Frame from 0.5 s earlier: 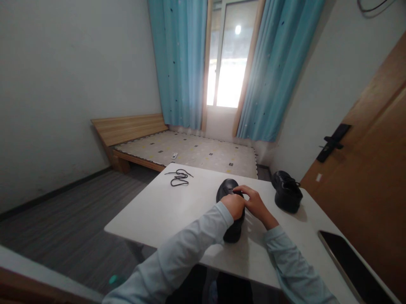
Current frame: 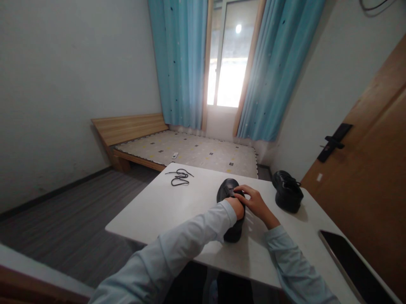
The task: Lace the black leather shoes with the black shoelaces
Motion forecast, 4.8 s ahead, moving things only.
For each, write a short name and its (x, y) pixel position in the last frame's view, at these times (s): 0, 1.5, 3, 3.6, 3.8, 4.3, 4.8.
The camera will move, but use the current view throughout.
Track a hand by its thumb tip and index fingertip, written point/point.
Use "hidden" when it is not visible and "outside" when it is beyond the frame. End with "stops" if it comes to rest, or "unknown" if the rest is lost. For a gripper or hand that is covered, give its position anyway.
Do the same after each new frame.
black leather shoe: (231, 211) (234, 216) (228, 193) (238, 221) (239, 220) (233, 218) (233, 218)
gray insole: hidden hidden (233, 225) (223, 217) (227, 208) (231, 202) (200, 185)
left hand: (243, 207)/(245, 207) (235, 209)/(234, 210) (230, 203)/(225, 203) (221, 191)/(218, 180) (224, 188)/(220, 182) (222, 200)/(222, 192) (193, 184)/(194, 179)
right hand: (235, 195)/(233, 191) (235, 195)/(234, 192) (239, 189)/(233, 191) (243, 186)/(235, 187) (242, 187)/(236, 189) (243, 187)/(243, 186) (243, 188)/(239, 188)

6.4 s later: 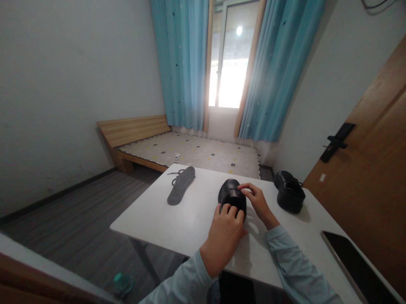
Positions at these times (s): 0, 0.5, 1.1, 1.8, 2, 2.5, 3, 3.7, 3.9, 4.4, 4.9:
black leather shoe: (232, 206) (232, 205) (232, 205) (231, 206) (224, 202) (195, 183) (179, 182) (172, 179) stops
left hand: (246, 230)/(243, 216) (239, 227)/(243, 215) (241, 229)/(245, 215) (229, 220)/(236, 208) (221, 214)/(227, 204) (189, 194)/(193, 188) (174, 191)/(177, 185) (166, 188)/(170, 181) (169, 186)/(171, 181) (225, 185)/(226, 184) (229, 199)/(232, 199)
right hand: (242, 189)/(239, 189) (242, 188)/(239, 189) (245, 186)/(243, 188) (246, 187)/(245, 189) (246, 186)/(245, 190) (247, 187)/(245, 190) (247, 187)/(245, 190) (248, 186)/(246, 189) (249, 187)/(247, 189) (250, 188)/(248, 191) (279, 188)/(281, 183)

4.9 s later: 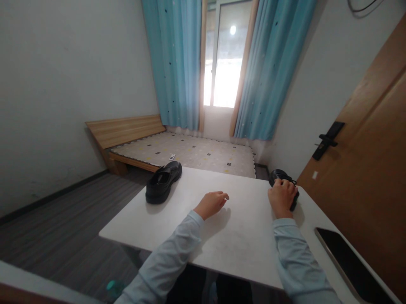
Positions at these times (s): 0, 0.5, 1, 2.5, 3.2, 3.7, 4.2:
black leather shoe: (284, 190) (282, 189) (280, 188) (226, 198) (226, 204) stops
left hand: (225, 201)/(228, 200) (222, 201)/(225, 202) (221, 202)/(226, 202) (219, 191)/(219, 191) (224, 192)/(224, 190) stops
right hand: (275, 187)/(276, 183) (280, 194)/(283, 190) (277, 190)/(278, 185) (221, 210)/(222, 201) (226, 210)/(222, 208) (229, 196)/(230, 191) (232, 195)/(234, 196)

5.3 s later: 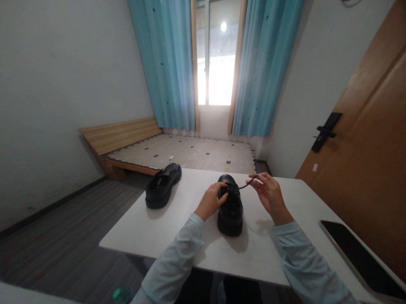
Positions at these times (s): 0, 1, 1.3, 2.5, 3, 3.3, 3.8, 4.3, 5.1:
black shoelace: (243, 187) (220, 184) (225, 192) (230, 190) (230, 189) (231, 190) (232, 190) (232, 189) (238, 190)
left hand: (226, 195)/(228, 187) (205, 179)/(207, 183) (211, 182)/(210, 179) (228, 196)/(231, 187) stops
right hand: (259, 175)/(259, 179) (237, 190)/(237, 183) (237, 195)/(233, 189) (233, 193)/(231, 192) (235, 191)/(235, 187) (236, 196)/(231, 193) (235, 191)/(234, 192) (235, 190)/(231, 190) (243, 186)/(243, 185)

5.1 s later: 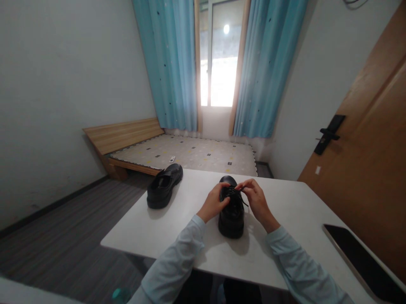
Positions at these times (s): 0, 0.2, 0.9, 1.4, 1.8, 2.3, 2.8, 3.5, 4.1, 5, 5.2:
black shoelace: (239, 193) (240, 195) (244, 206) (240, 199) (240, 198) (239, 196) (240, 195) (239, 194) (239, 194) (241, 192) (242, 191)
right hand: (244, 188)/(244, 187) (246, 188)/(247, 187) (247, 182)/(246, 185) (235, 191)/(237, 192) (235, 190)/(236, 192) (238, 187)/(238, 190) (238, 189)/(239, 187) (238, 189)/(241, 190) (239, 191)/(239, 190) (245, 185)/(247, 190) (249, 185)/(249, 186)

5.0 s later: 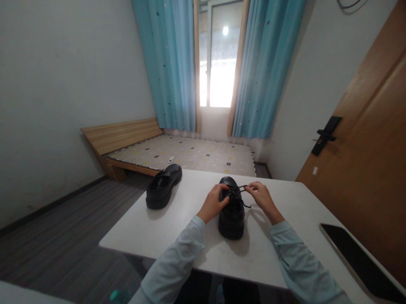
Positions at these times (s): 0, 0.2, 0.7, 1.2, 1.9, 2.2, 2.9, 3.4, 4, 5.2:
black shoelace: (240, 192) (241, 191) (241, 191) (243, 191) (235, 193) (235, 193) (233, 192) (232, 193) (230, 192) (227, 192)
right hand: (244, 185)/(246, 190) (247, 185)/(247, 186) (246, 185)/(246, 190) (250, 180)/(250, 185) (235, 197)/(235, 182) (233, 202)/(230, 185) stops

